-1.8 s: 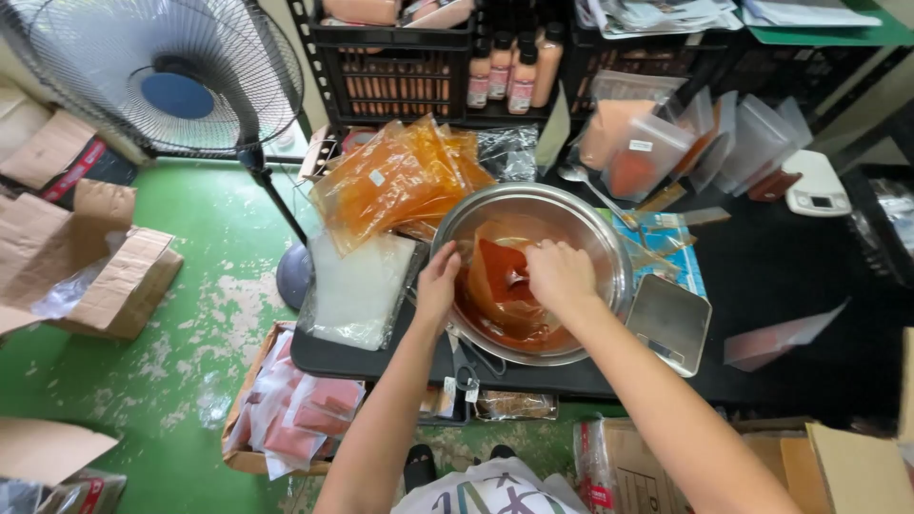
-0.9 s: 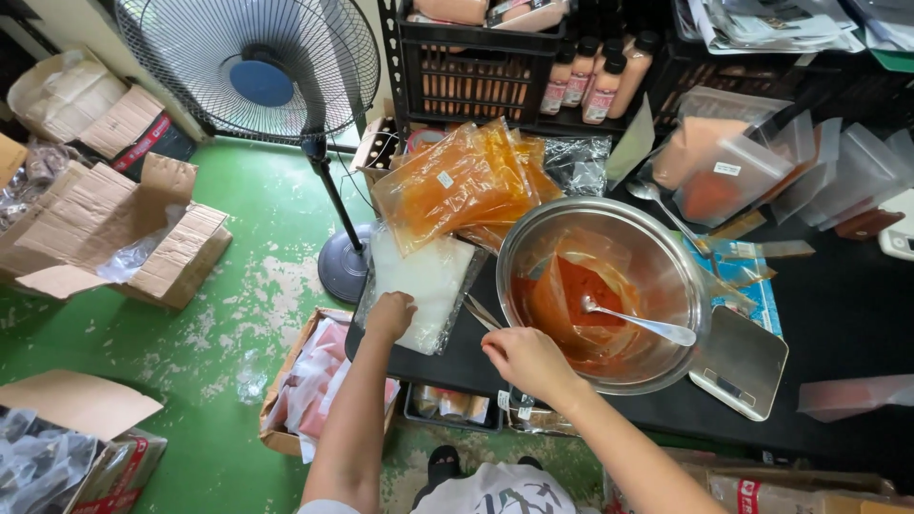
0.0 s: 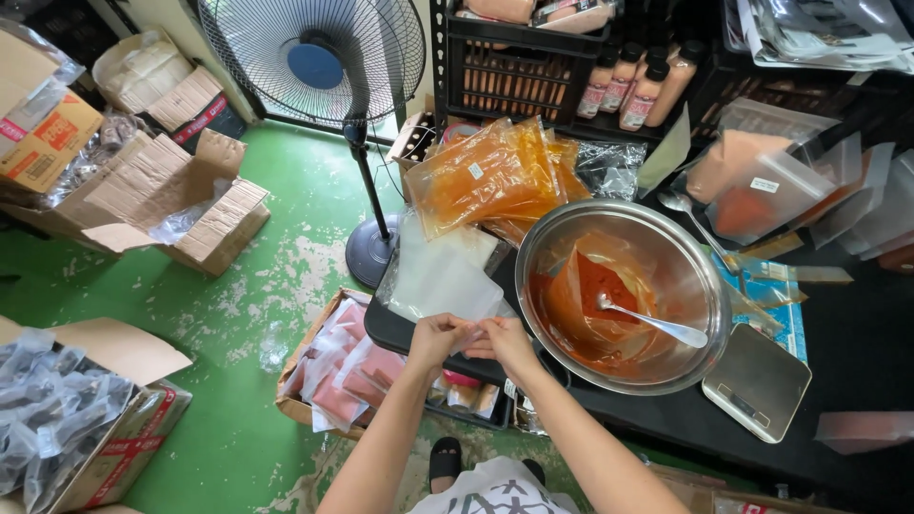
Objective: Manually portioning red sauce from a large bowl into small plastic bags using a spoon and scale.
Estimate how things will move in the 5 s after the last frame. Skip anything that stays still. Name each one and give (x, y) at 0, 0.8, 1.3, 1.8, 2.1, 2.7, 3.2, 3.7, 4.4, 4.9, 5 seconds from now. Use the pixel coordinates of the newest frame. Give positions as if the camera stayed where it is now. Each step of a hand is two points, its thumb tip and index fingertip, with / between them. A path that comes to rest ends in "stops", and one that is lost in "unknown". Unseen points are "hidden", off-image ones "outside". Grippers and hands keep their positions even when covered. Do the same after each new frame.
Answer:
frosted zip pouch: (460, 297) (488, 298) (472, 294) (502, 297) (508, 305) (532, 312) (544, 333) (428, 234) (385, 147) (435, 143) (452, 152)
pile of orange-stained plastic bags: (493, 178) (493, 178) (493, 178) (493, 178) (493, 178) (493, 178) (493, 178) (493, 178) (535, 176) stops
left hand: (473, 328)/(474, 326) (473, 282)/(472, 284) (448, 274)/(439, 264) (427, 292)/(428, 289) (433, 295)/(444, 300) (454, 289)/(461, 295) (546, 380)/(528, 291) (444, 256)/(410, 214) (416, 212)/(383, 173) (459, 204)/(433, 153) (471, 211)/(447, 153)
right hand: (477, 322)/(469, 328) (489, 300)/(516, 283) (505, 317)/(494, 283) (542, 309)/(541, 272) (544, 318)/(541, 283) (553, 322)/(555, 296) (522, 334)/(525, 317) (459, 228)/(460, 226) (502, 176)/(524, 159) (498, 185)/(524, 155) (549, 210)/(575, 183)

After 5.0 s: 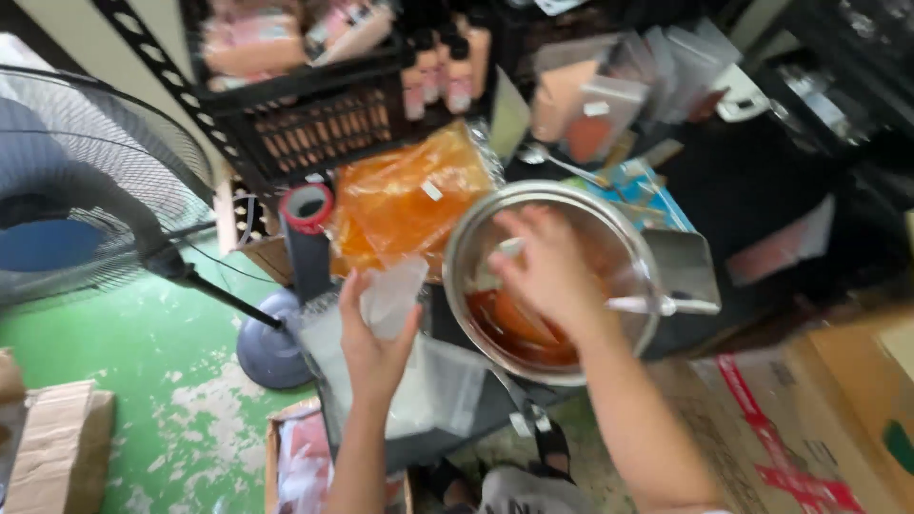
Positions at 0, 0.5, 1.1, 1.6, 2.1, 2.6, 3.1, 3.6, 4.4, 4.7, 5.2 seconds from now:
long metal spoon: (646, 304) (646, 304) (646, 304) (646, 304) (608, 303) (634, 306) (600, 311) (637, 286) (609, 347) (639, 297) (594, 318)
frosted zip pouch: (390, 298) (516, 321) (541, 357) (524, 341) (506, 352) (502, 376) (506, 380) (510, 369) (523, 368) (504, 378) (497, 384)
orange-stained plastic funnel: hidden hidden (567, 206) (561, 284) (502, 299) (497, 326) (499, 329) (513, 321) (529, 320) (502, 333) (489, 342)
left hand: (416, 310)/(351, 270) (548, 330)/(480, 284) (576, 359)/(497, 332) (560, 342)/(477, 306) (539, 343)/(454, 316) (536, 368)/(452, 343) (541, 371)/(457, 345) (538, 368)/(468, 338) (550, 358)/(488, 337) (530, 363)/(464, 346) (522, 371)/(455, 354)
right hand: (495, 260)/(500, 216) (558, 266)/(554, 265) (590, 222)/(581, 216) (605, 293)/(597, 293) (628, 319)/(619, 297) (637, 315)/(634, 312) (649, 308)/(628, 313) (710, 284)/(685, 288) (668, 373)/(648, 361) (695, 315)/(671, 312) (639, 333)/(620, 330)

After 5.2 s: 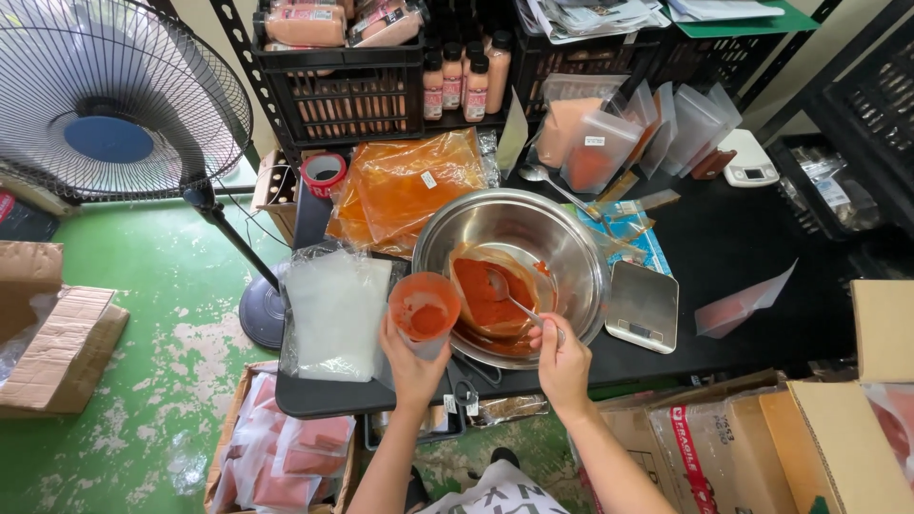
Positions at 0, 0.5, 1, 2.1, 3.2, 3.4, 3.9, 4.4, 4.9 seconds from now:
long metal spoon: (521, 307) (528, 304) (535, 305) (500, 327) (517, 316) (517, 320) (555, 306) (509, 318) (543, 292)
frosted zip pouch: (421, 346) (417, 351) (394, 355) (436, 334) (415, 336) (415, 338) (422, 342) (433, 347) (427, 342)
orange-stained plastic funnel: (424, 307) (418, 311) (386, 313) (457, 294) (417, 291) (419, 291) (439, 299) (447, 306) (434, 300)
left hand: (448, 342)/(389, 308) (442, 345)/(382, 311) (420, 349)/(368, 311) (458, 337)/(419, 289) (442, 340)/(385, 302) (442, 341)/(385, 302) (442, 349)/(396, 302) (461, 343)/(409, 307) (452, 340)/(401, 307)
right hand: (551, 324)/(537, 318) (556, 326)/(542, 319) (567, 326)/(554, 320) (539, 360)/(524, 348) (550, 328)/(534, 323) (555, 328)/(538, 322) (605, 319)/(587, 312) (553, 355)/(537, 339) (580, 332)/(567, 316)

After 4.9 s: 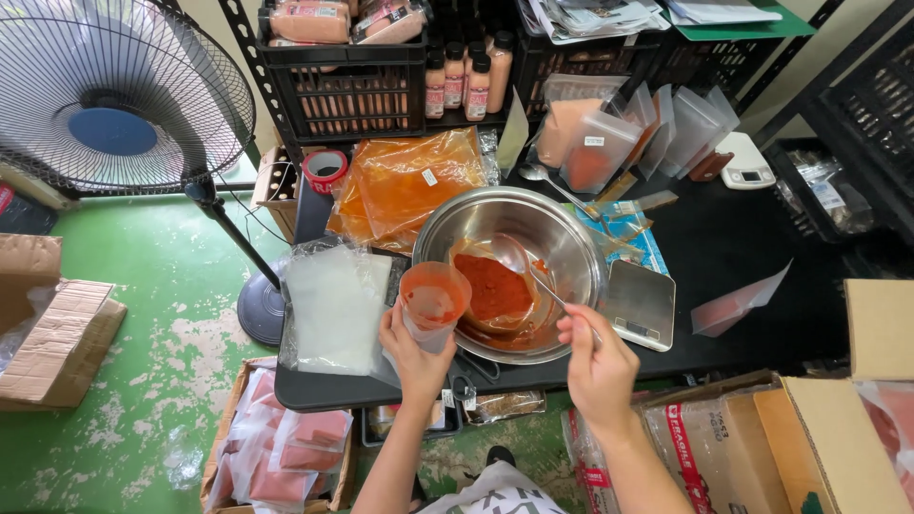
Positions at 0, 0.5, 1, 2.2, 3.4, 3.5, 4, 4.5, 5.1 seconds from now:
long metal spoon: (543, 286) (515, 312) (498, 326) (502, 328) (502, 336) (504, 333) (533, 308) (500, 314) (515, 304)
frosted zip pouch: (427, 336) (421, 341) (415, 344) (435, 349) (412, 352) (411, 352) (416, 345) (432, 339) (420, 339)
orange-stained plastic funnel: (434, 294) (426, 298) (416, 301) (448, 309) (413, 307) (414, 308) (422, 303) (442, 300) (422, 297)
left hand: (452, 334)/(401, 301) (447, 342)/(391, 306) (439, 345)/(382, 312) (461, 350)/(412, 311) (439, 354)/(381, 319) (438, 352)/(381, 319) (444, 349)/(388, 313) (458, 339)/(406, 305) (443, 335)/(391, 307)
right hand: (579, 324)/(566, 309) (542, 328)/(529, 325) (531, 335)/(514, 330) (545, 366)/(530, 350) (540, 347)/(522, 343) (544, 342)/(526, 336) (587, 324)/(569, 317) (540, 347)/(526, 331) (539, 335)/(530, 319)

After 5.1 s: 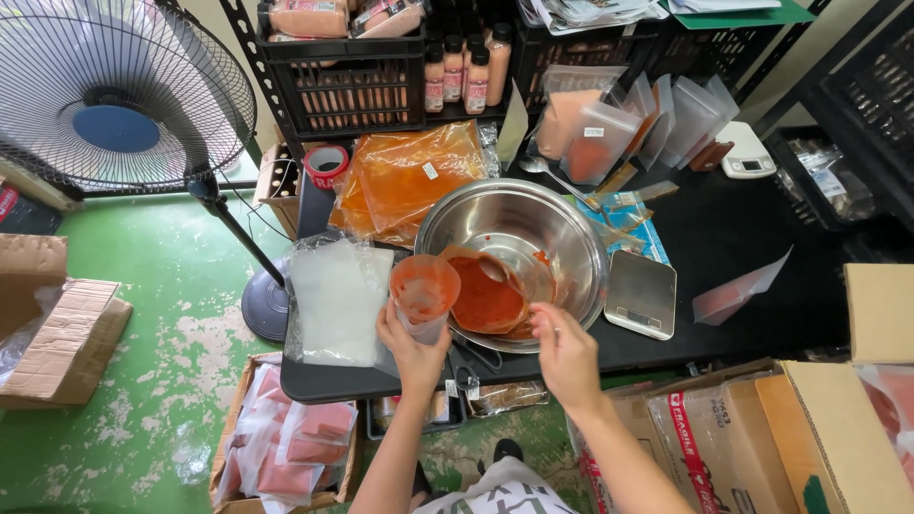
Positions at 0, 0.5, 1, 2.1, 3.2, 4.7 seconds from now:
long metal spoon: (517, 293) (496, 311) (509, 326) (492, 310) (622, 319) (519, 302)
frosted zip pouch: (423, 328) (422, 331) (418, 332) (430, 338) (509, 372) (669, 261)
orange-stained plastic funnel: (424, 287) (424, 289) (420, 290) (437, 299) (539, 305) (721, 223)
left hand: (446, 325)/(394, 298) (446, 329)/(391, 298) (441, 329)/(389, 303) (456, 335)/(406, 303) (535, 364)/(506, 309) (450, 288)/(444, 311)
right hand: (541, 322)/(531, 307) (516, 346)/(506, 334) (545, 338)/(530, 334) (532, 345)/(517, 329) (690, 332)/(657, 332) (553, 321)/(537, 314)

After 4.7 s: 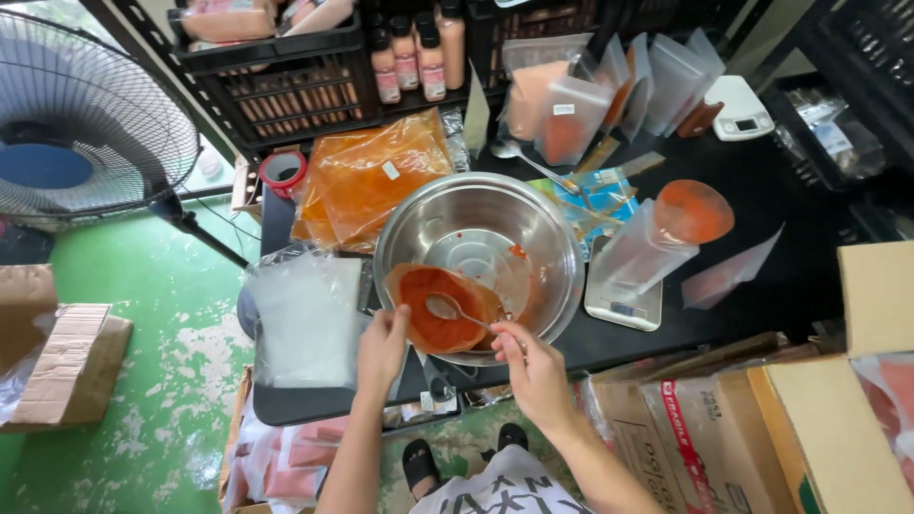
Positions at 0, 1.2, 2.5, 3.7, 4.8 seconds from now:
long metal spoon: (471, 320) (497, 346) (756, 236) (560, 295) (517, 335)
open bag of red powder: (443, 310) (465, 310) stops
left hand: (404, 305)/(405, 327) (443, 338)/(442, 363) (434, 319)/(437, 347) (404, 309)/(408, 302) (400, 304)/(421, 284)
right hand: (507, 339)/(493, 330) (539, 355)/(519, 355) (827, 264)/(803, 258) (631, 324)/(608, 315) (569, 350)/(548, 348)

